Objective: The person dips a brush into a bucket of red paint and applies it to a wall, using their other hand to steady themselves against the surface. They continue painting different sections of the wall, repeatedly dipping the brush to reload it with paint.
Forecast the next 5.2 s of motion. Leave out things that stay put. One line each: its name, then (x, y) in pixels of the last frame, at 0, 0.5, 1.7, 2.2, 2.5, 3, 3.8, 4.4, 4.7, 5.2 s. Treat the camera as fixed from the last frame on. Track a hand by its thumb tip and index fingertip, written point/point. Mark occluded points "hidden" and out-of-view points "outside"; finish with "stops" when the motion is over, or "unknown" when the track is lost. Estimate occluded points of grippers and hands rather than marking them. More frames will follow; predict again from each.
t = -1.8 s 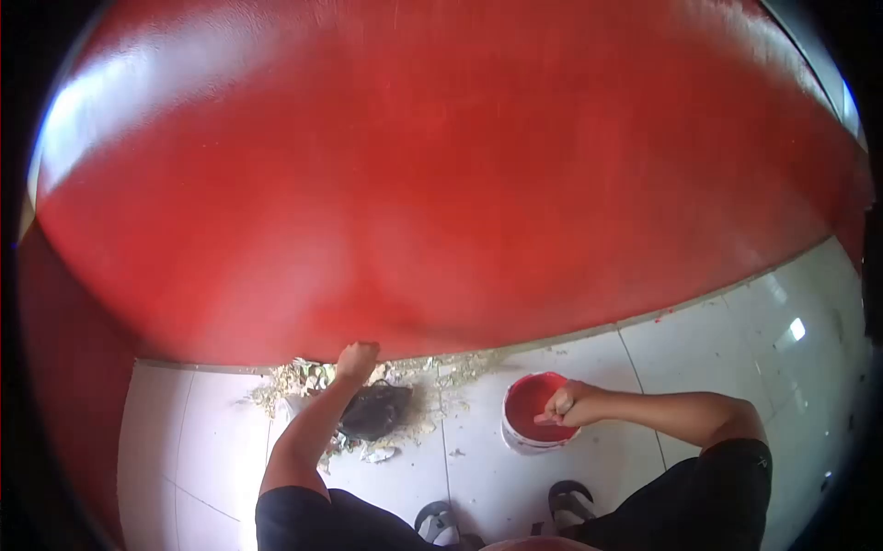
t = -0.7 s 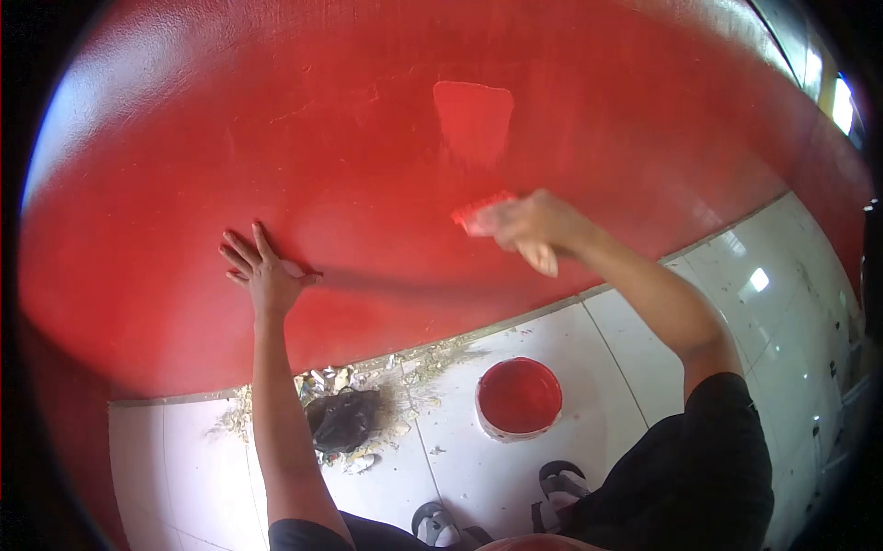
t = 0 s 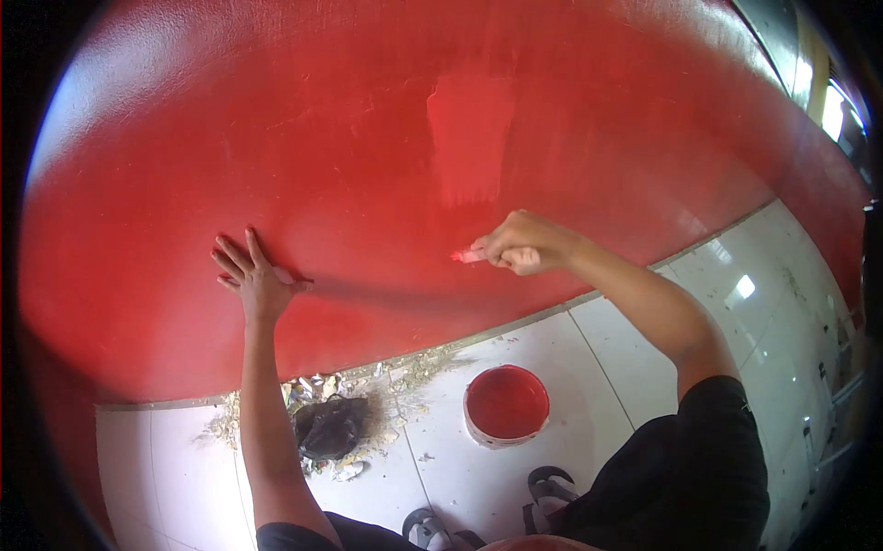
wide paintbrush with wooden handle: (483, 255) (533, 82) (410, 187) (397, 268) (365, 56) (355, 265) (314, 140) (404, 299) (557, 57) (529, 236)
right hand: (505, 259)/(505, 263) (539, 104)/(535, 102) (417, 187)/(423, 198) (402, 283)/(401, 287) (363, 54)/(375, 68) (369, 276)/(369, 279) (302, 152)/(333, 161) (400, 301)/(398, 306) (554, 75)/(544, 77) (542, 242)/(534, 247)

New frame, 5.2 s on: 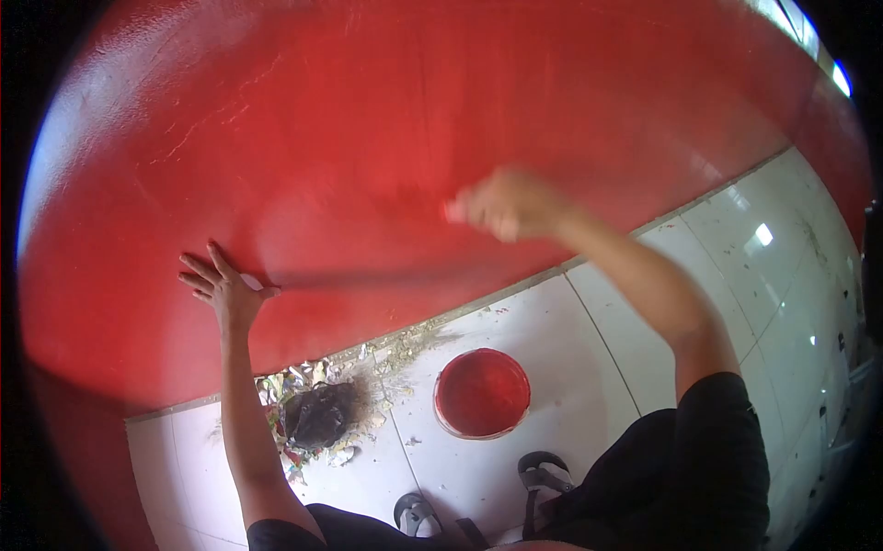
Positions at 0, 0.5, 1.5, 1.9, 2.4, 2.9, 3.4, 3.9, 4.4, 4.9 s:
wide paintbrush with wooden handle: (473, 212) (490, 251) (497, 199) (498, 231) (424, 76) (439, 296) (383, 258) (303, 164) (347, 268) (387, 320)
right hand: (490, 217)/(480, 225) (484, 261)/(485, 257) (506, 229)/(507, 221) (500, 259)/(501, 257) (420, 128)/(425, 124) (440, 309)/(450, 303) (388, 279)/(390, 277) (314, 195)/(317, 202) (362, 283)/(362, 286) (389, 329)/(388, 326)

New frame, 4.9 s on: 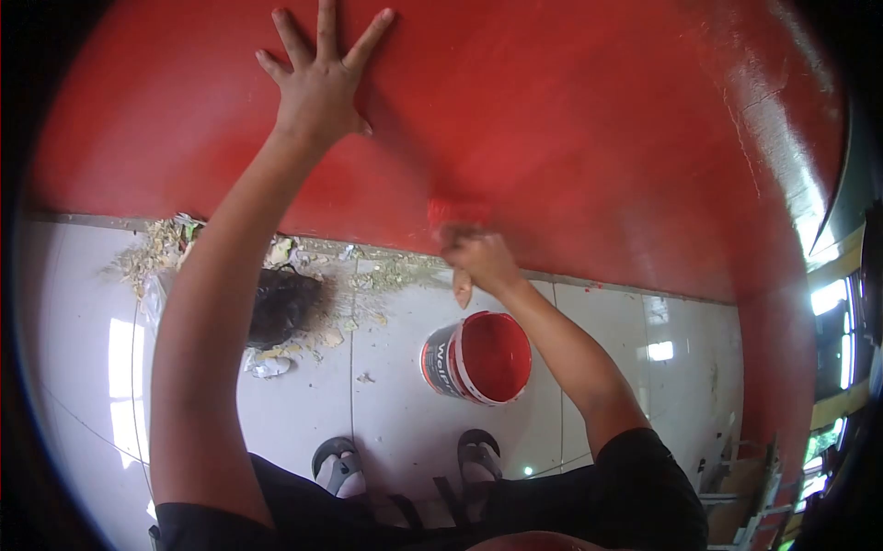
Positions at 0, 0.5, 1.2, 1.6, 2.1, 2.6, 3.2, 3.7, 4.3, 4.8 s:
wide paintbrush with wooden handle: (459, 241) (527, 120) (596, 316) (589, 303) (587, 307) (514, 386) (489, 414) (508, 406) (506, 411) (565, 331)
bucket of red paint: (479, 358) (479, 358) (479, 358) (479, 358) (487, 361) (467, 391) (455, 415) (447, 418) stops
right hand: (457, 251)/(455, 248) (515, 143)/(510, 138) (595, 304)/(593, 298) (590, 289)/(580, 291) (594, 301)/(578, 297) (504, 394)/(497, 384) (482, 424)/(495, 429) (516, 396)/(509, 401) (510, 410)/(505, 412) (578, 336)/(579, 322)

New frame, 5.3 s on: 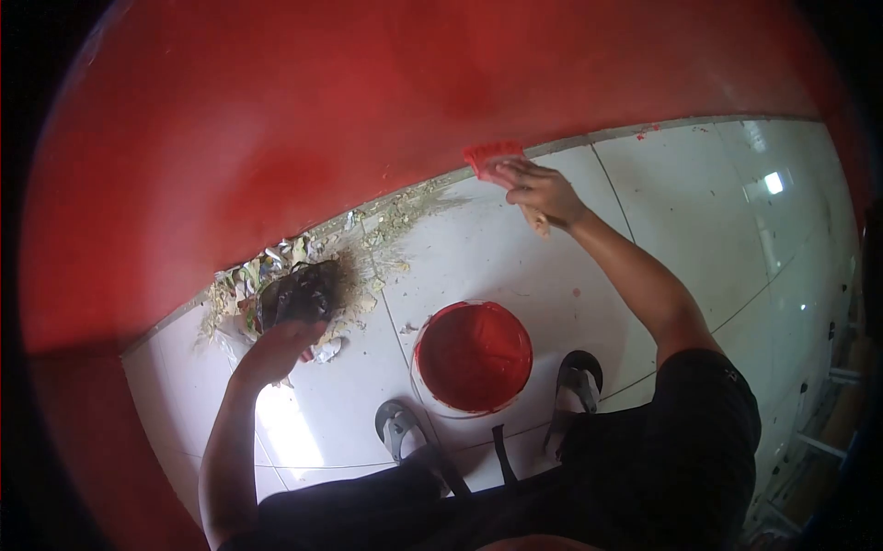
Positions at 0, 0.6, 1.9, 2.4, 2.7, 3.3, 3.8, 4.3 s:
wide paintbrush with wooden handle: (510, 178) (550, 116) (527, 121) (518, 178) (538, 126) (545, 172) (595, 98) (524, 136)
left hand: (322, 328)/(313, 348) (318, 355)/(315, 372) (312, 372)/(313, 388) (311, 369)/(312, 387) (313, 368)/(315, 387) (316, 369)/(317, 387) (321, 370)/(322, 386) (318, 391)/(320, 405)
right hand: (516, 204)/(517, 199) (542, 143)/(551, 146) (531, 151)/(541, 154) (522, 198)/(523, 195) (542, 152)/(550, 152) (547, 192)/(548, 191) (576, 111)/(587, 108) (528, 155)/(520, 150)

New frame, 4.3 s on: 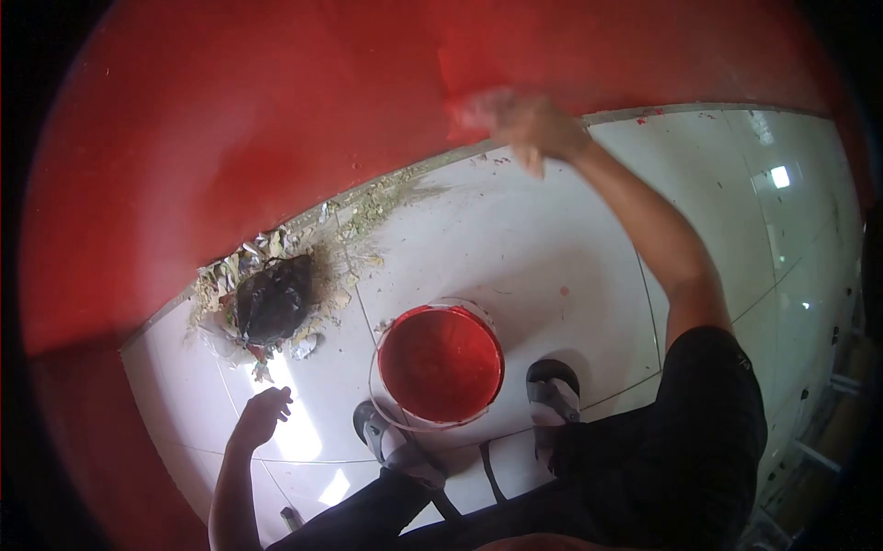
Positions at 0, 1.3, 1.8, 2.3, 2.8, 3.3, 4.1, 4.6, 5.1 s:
wide paintbrush with wooden handle: (498, 117) (469, 166) (449, 124) (458, 168) (454, 96) (484, 173) (445, 177) (407, 96) (435, 183)
right hand: (504, 138)/(494, 133) (477, 179)/(477, 178) (459, 147)/(458, 143) (460, 187)/(463, 185) (449, 130)/(457, 129) (488, 189)/(489, 187) (450, 192)/(452, 191) (410, 130)/(416, 128) (440, 199)/(438, 196)

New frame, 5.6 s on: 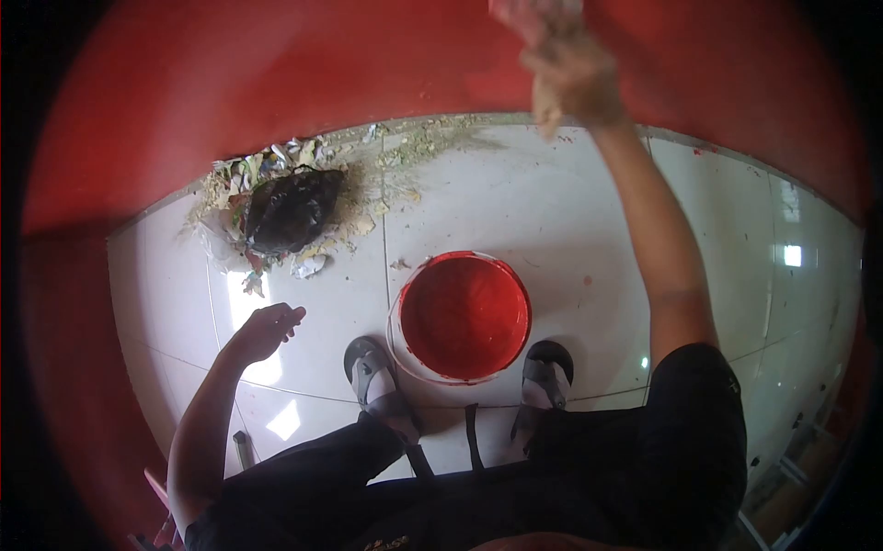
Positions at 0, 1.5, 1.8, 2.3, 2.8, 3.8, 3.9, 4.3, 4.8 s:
wide paintbrush with wooden handle: (541, 30) (509, 93) (508, 67) (533, 150) (537, 132) hidden hidden (522, 9) outside
bucket of red paint: (464, 317) (464, 317) (464, 317) (464, 317) (423, 328) (402, 313) stops
left hand: (301, 310)/(294, 328) (322, 315)/(322, 339) (337, 321)/(338, 342) (401, 336)/(394, 340) (372, 327)/(385, 345) (337, 310)/(313, 320) (333, 314)/(311, 324) (321, 363)/(306, 375) (306, 328)/(286, 336)
right hand: (525, 61)/(551, 62) (507, 113)/(509, 114) (500, 97)/(502, 98) (530, 174)/(533, 178) (536, 129)/(539, 139) unknown

